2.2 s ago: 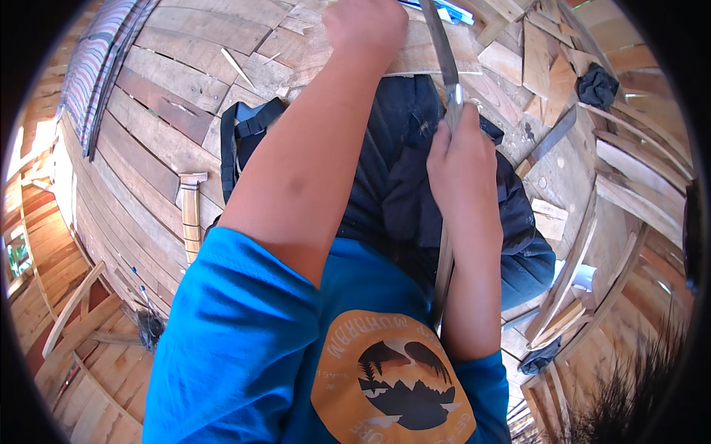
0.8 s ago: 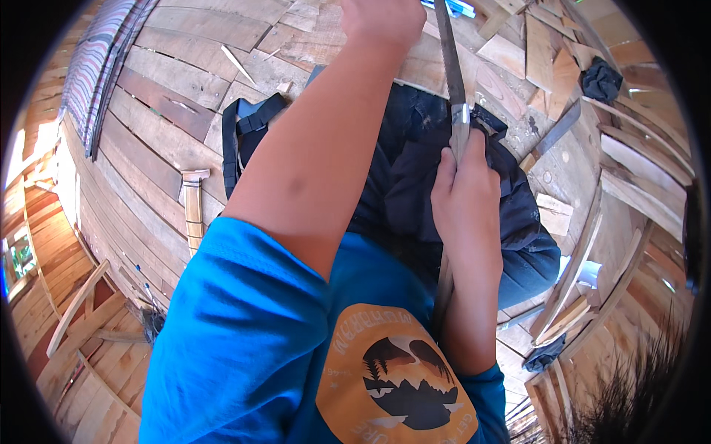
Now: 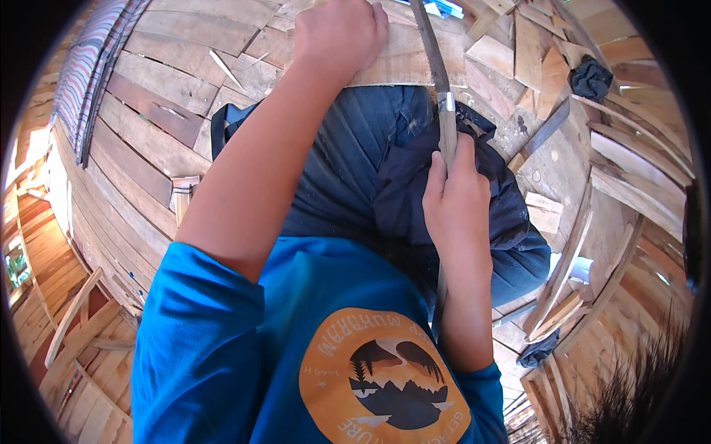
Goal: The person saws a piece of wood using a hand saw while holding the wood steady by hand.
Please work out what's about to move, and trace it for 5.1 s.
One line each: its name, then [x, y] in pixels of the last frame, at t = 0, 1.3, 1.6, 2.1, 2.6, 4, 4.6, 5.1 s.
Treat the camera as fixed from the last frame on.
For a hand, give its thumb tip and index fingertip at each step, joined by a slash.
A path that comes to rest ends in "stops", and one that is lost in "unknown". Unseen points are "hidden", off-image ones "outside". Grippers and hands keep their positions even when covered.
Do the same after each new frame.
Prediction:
hand saw with wooden handle: [443, 92] [445, 103] [450, 112] [441, 82] [438, 109] [431, 87] [441, 122] [436, 106]
short wooden plank with a jagged end: [389, 55] [389, 45] [392, 52] [386, 38] [381, 44] [375, 38] [382, 53] [378, 37]
left hand: [374, 1]/[350, 21] outside/[343, 13] outside/[349, 13] outside/[340, 9] outside/[340, 13] outside/[331, 7] outside/[338, 7] outside/[329, 5]
right hand: [437, 151]/[448, 142] [439, 158]/[446, 152] [440, 168]/[446, 162] [434, 138]/[442, 131] [435, 172]/[442, 166] [430, 155]/[435, 145] [433, 188]/[442, 181] [429, 168]/[436, 161]

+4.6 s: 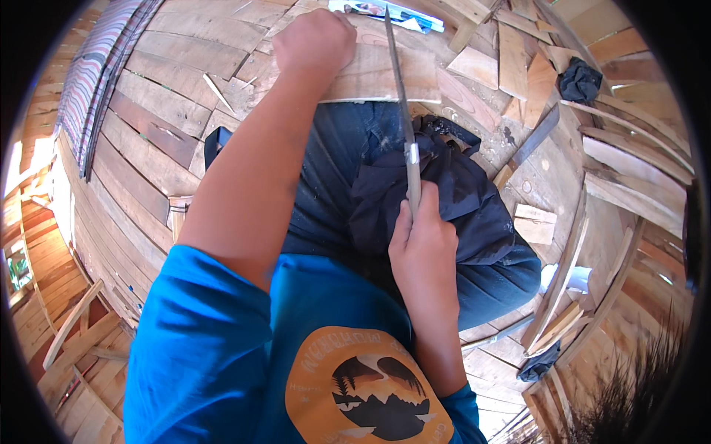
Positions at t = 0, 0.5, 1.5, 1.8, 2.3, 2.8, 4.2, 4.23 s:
hand saw with wooden handle: [409, 139] [403, 123] [415, 125] [432, 135] [421, 138] [413, 138] [404, 114] [404, 121]
short wooden plank with a jagged end: [358, 74] [353, 58] [356, 72] [354, 79] [364, 83] [363, 79] stops
left hand: [334, 15]/[315, 32] [320, 10]/[305, 30] [359, 115]/[335, 41] [364, 115]/[335, 49] [366, 120]/[343, 51] [366, 116]/[337, 49] [359, 105]/[341, 51] [359, 106]/[341, 51]
right hand: [404, 205]/[412, 198] [399, 185]/[406, 178] [407, 182]/[409, 173] [424, 185]/[416, 194] [429, 172]/[418, 198] [422, 171]/[411, 201] [410, 147]/[405, 175] [411, 153]/[406, 182]

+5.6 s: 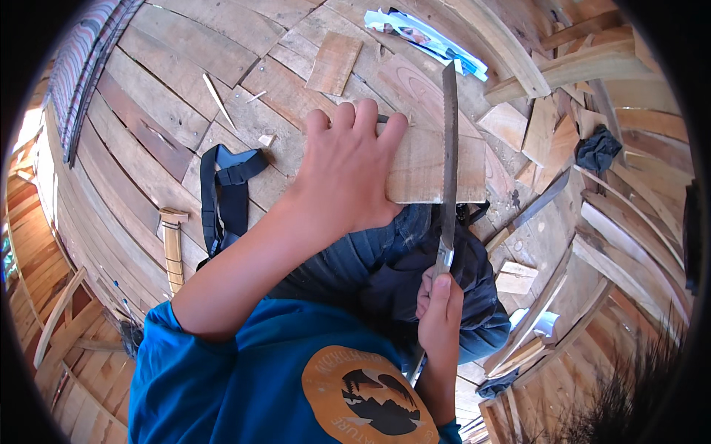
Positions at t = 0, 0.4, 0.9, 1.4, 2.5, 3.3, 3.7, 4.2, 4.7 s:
hand saw with wooden handle: [447, 238] [448, 219] [444, 261] [443, 282] [425, 234] [433, 226] [443, 240] [459, 246] [456, 245]
short wooden plank with a jagged end: [402, 164] [401, 150] [399, 151] [403, 156] [396, 145] [396, 146] [404, 154] [407, 161] [408, 160]
left hand: [393, 185]/[389, 125] [393, 184]/[386, 115] [392, 182]/[388, 112] [392, 180]/[391, 108] [379, 176]/[380, 103] [381, 180]/[384, 108] [388, 184]/[388, 115] [391, 184]/[395, 132] [393, 188]/[390, 124]
right hand: [446, 272]/[424, 289] [451, 264]/[427, 284] [443, 293]/[420, 310] [443, 307]/[419, 322] [421, 279]/[410, 293] [439, 266]/[416, 287] [443, 275]/[419, 296] [458, 285]/[427, 302] [455, 280]/[426, 302]

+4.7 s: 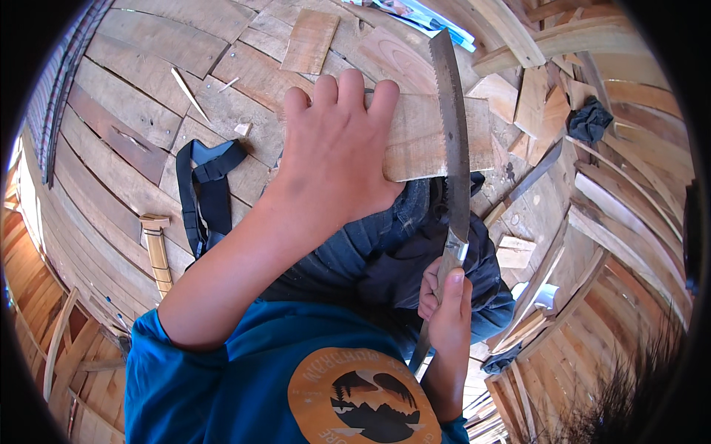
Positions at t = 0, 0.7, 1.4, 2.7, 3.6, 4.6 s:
hand saw with wooden handle: [459, 225] [456, 256] [458, 259] [455, 255] [456, 214] [448, 227]
left hand: [385, 168]/[378, 98] [385, 163]/[379, 104] [383, 154]/[377, 85] [386, 151]/[379, 82] [385, 151]/[376, 91] [381, 145]/[370, 85]
right hand: [461, 264]/[430, 289] [453, 290]/[423, 309] [458, 289]/[429, 310] [454, 288]/[425, 311] [457, 255]/[429, 285] [450, 261]/[424, 292]

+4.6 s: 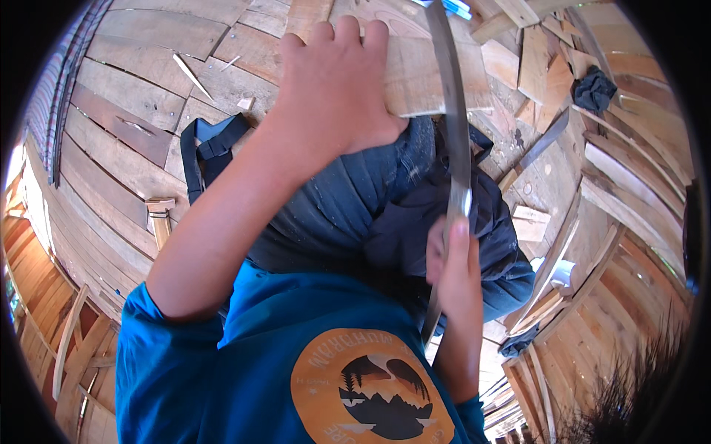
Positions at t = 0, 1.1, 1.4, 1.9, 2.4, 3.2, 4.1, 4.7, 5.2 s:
hand saw with wooden handle: [460, 181] [475, 190] [466, 199] [457, 205] [477, 184] [563, 282] [534, 196] stops
short wooden plank with a jagged end: [397, 75] [409, 92] [407, 100] [410, 98] [414, 93] [534, 137] [556, 146] [641, 157] [628, 219]
left hand: [384, 98]/[369, 40] [388, 121]/[391, 55] [386, 124]/[389, 54] [384, 120]/[389, 54] [395, 121]/[396, 55] [499, 162]/[541, 98] [518, 191]/[568, 99] [629, 243]/[635, 154] [655, 221]/[628, 191]
right hand: [465, 215]/[438, 254] [472, 229]/[445, 267] [464, 233]/[434, 267] [451, 242]/[425, 272] [493, 227]/[451, 267] [535, 299]/[514, 308] [509, 230]/[510, 227] [504, 227]/[505, 226] [502, 227]/[504, 226]

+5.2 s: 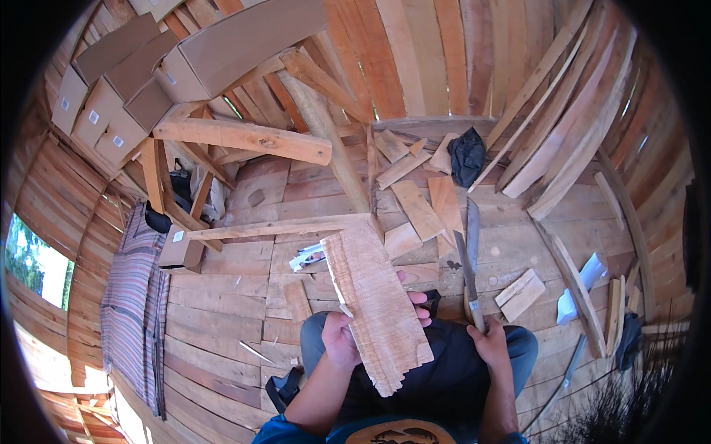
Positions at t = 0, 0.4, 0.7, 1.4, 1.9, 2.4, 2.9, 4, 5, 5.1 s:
hand saw with wooden handle: [471, 291] [469, 293] [469, 292] [471, 297] [383, 341] [369, 329] [371, 332] [376, 339] [388, 349] [383, 338]
short wooden plank with a jagged end: [375, 305] [380, 320] [362, 302] [339, 328] [325, 330] [327, 323] [326, 324] [329, 322] stops
left hand: [342, 312]/[403, 275] [370, 319]/[395, 309] [384, 326]/[382, 307] [343, 347]/[333, 324] [318, 337]/[306, 320] [317, 316]/[309, 317] [317, 314]/[310, 318] [315, 306]/[311, 310] [315, 303]/[312, 307] [324, 309]/[309, 306]
right hand: [470, 329]/[479, 324] [468, 329]/[478, 324] [468, 329]/[478, 325] [476, 330]/[477, 325] [404, 364]/[401, 351] [387, 354]/[386, 341] [383, 353]/[387, 347] [384, 359]/[390, 356] [391, 368]/[396, 367] [388, 362]/[394, 361]

